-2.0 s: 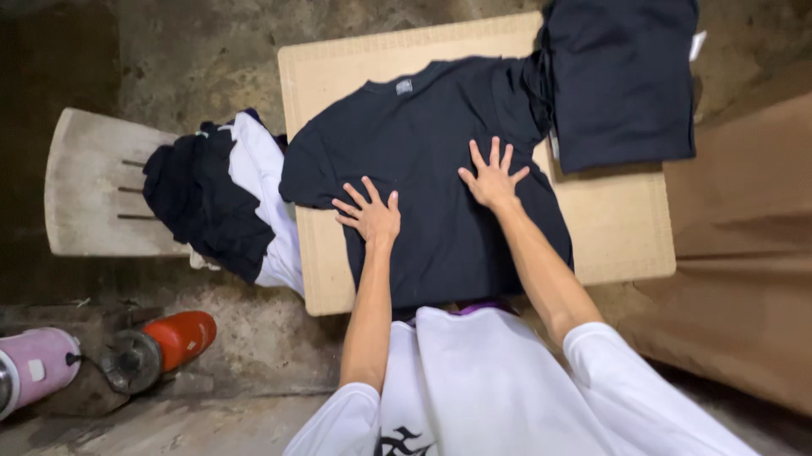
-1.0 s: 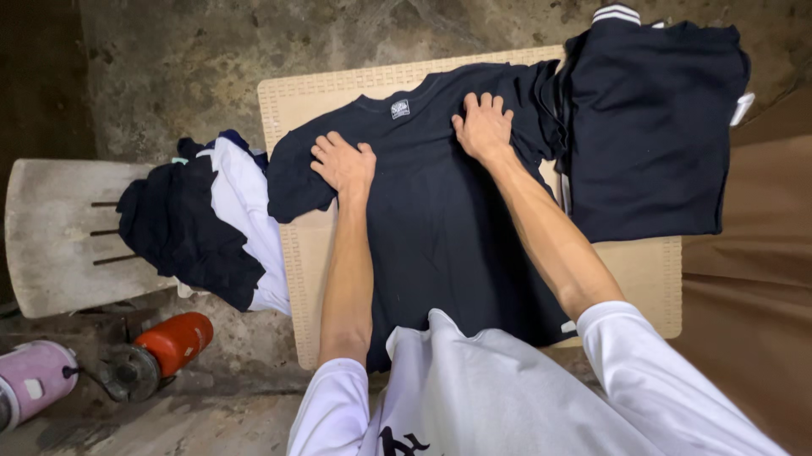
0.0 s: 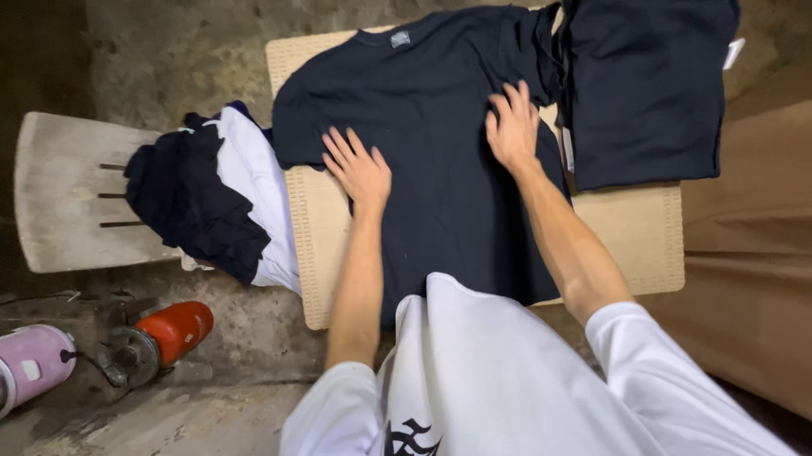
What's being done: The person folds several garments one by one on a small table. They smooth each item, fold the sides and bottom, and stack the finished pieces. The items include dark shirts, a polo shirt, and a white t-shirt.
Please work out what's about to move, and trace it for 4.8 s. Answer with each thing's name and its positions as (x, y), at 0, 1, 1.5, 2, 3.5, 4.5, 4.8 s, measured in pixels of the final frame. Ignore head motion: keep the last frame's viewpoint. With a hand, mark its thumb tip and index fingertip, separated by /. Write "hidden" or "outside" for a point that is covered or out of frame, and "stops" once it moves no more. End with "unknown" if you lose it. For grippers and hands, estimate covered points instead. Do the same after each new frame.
dark navy t-shirt: (438, 152) (448, 151) (433, 130) (449, 64) (517, 160) (464, 109) (494, 167)
left hand: (374, 150)/(347, 129) (355, 144)/(346, 149) (258, 91)/(263, 105) (214, 33)/(204, 39) outside (417, 23)/(414, 54) (405, 95)/(391, 121)
right hand: (492, 116)/(495, 98) (539, 107)/(553, 104) (612, 47)/outside outside outside (501, 161)/(541, 126) (601, 150)/(620, 142)

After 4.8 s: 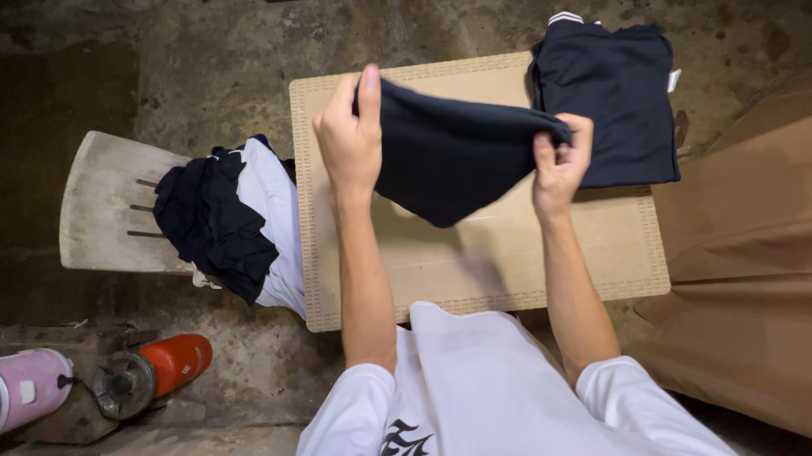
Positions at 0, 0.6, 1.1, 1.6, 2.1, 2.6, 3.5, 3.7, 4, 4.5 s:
dark navy t-shirt: (450, 146) (433, 158) (421, 159) (422, 166) (420, 167) (428, 158) (440, 150) (435, 194) stops
left hand: (369, 71)/(363, 100) (354, 86)/(336, 89) (386, 177)/(355, 171) (329, 184)/(313, 178) (379, 172)/(356, 174) (372, 150)/(390, 161) (385, 151)/(399, 147) (404, 194)/(394, 181) (412, 202)/(375, 201) (416, 206)/(399, 201)
right hand: (538, 134)/(553, 129) (490, 83)/(512, 56) (471, 168)/(489, 163) (476, 168)/(489, 169) (461, 161)/(460, 169) (436, 130)/(423, 139) (497, 157)/(481, 132) (478, 200)/(468, 190) (476, 209)/(474, 186) (477, 205)/(477, 185)

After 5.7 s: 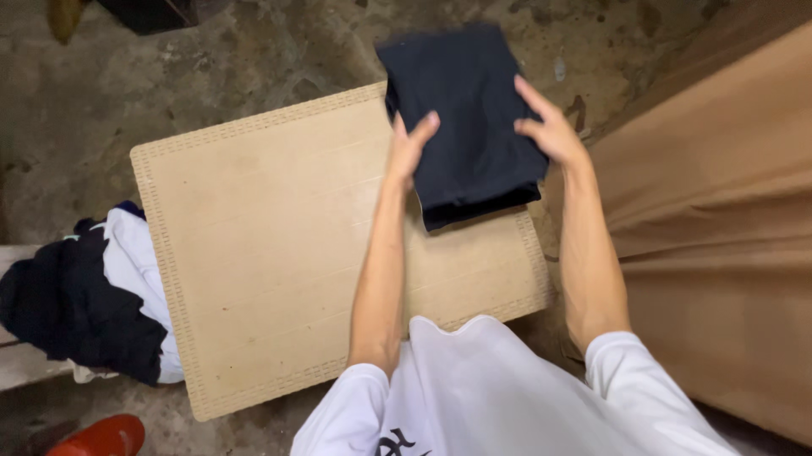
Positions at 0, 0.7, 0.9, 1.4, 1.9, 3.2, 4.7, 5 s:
dark navy t-shirt: (463, 114) (461, 133) (458, 144) stops
black shirt: (79, 308) (79, 308) (79, 308) (79, 308) (79, 308) (56, 317) (38, 295) (27, 242)
left hand: (433, 119)/(417, 99) (447, 136)/(411, 115) (467, 130)/(444, 101) (460, 135)/(439, 111) (426, 157)/(405, 133) (128, 336)/(127, 336) (19, 291)/(31, 283) outside
right hand: (516, 129)/(514, 81) (512, 136)/(521, 101) (476, 125)/(483, 91) (464, 130)/(468, 99) (459, 129)/(461, 98) (131, 299)/(135, 295) (98, 305)/(73, 290) (83, 210)/(67, 197)

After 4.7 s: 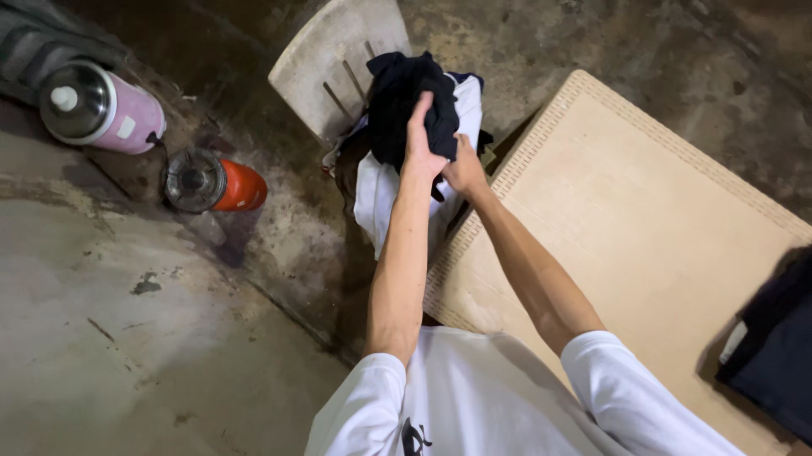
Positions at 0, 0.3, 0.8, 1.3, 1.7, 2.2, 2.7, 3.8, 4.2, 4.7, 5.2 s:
black shirt: (409, 108) (514, 94) (625, 168) (758, 257) (606, 286) (598, 301) (604, 296) (677, 286) (802, 270) (776, 352) (640, 249)
left hand: (429, 103)/(438, 105) (488, 33)/(495, 30) unknown
right hand: (439, 160)/(442, 134) (579, 113)/(587, 94) unknown

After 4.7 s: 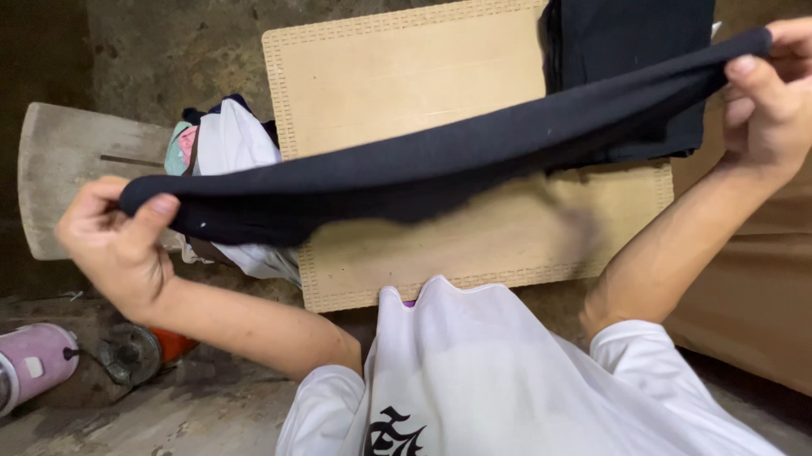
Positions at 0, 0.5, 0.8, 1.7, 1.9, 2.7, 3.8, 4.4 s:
black shirt: (431, 165) (420, 126) (416, 123) (416, 123) (416, 123) (421, 125) (410, 132) (414, 121)
left hand: (175, 194)/(147, 193) (273, 95)/(232, 85) (312, 124)/(278, 117) (370, 172)/(351, 151) (352, 187)/(309, 180) (329, 175)/(304, 174) (294, 159)/(290, 175) (299, 87)/(283, 86)
right hand: (732, 65)/(753, 53) (554, 13)/(559, 13) (492, 63)/(503, 39) (481, 144)/(494, 119) (509, 163)/(519, 137) (434, 168)/(440, 137) (442, 121)/(446, 103) (530, 105)/(545, 94)

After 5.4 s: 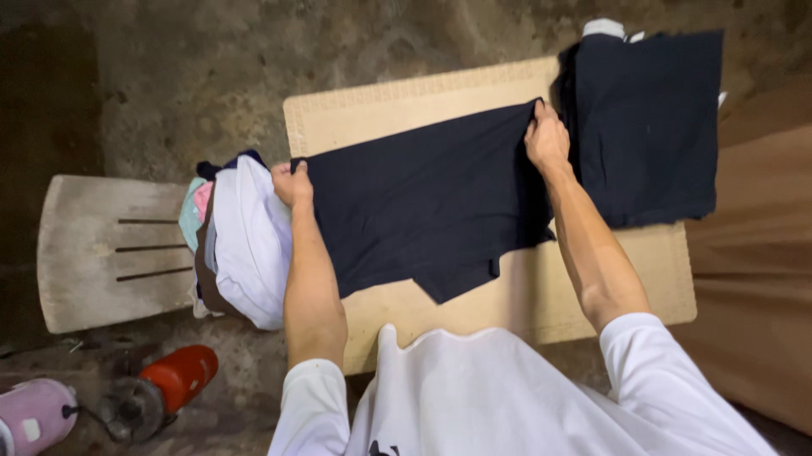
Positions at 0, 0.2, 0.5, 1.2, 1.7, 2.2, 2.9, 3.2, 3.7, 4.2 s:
black shirt: (425, 203) (426, 188) (421, 187) (429, 199) (480, 179) (484, 183) (497, 182) (494, 181) (498, 174) (509, 172)
left hand: (303, 162)/(291, 167) (299, 148)/(289, 156) (315, 168)/(284, 168) (340, 225)/(331, 197) (497, 180)/(471, 131) (569, 197)/(565, 164) (457, 132)/(438, 110) (454, 118)/(440, 118) (456, 107)/(438, 106) (499, 184)/(464, 168)
right hand: (532, 122)/(540, 100) (527, 122)/(545, 85) (512, 139)/(526, 99) (419, 202)/(419, 171) (499, 138)/(484, 136) (545, 150)/(545, 125) (549, 134)/(566, 127) (552, 116)/(561, 118) (562, 102)/(573, 91) (553, 180)/(588, 151)

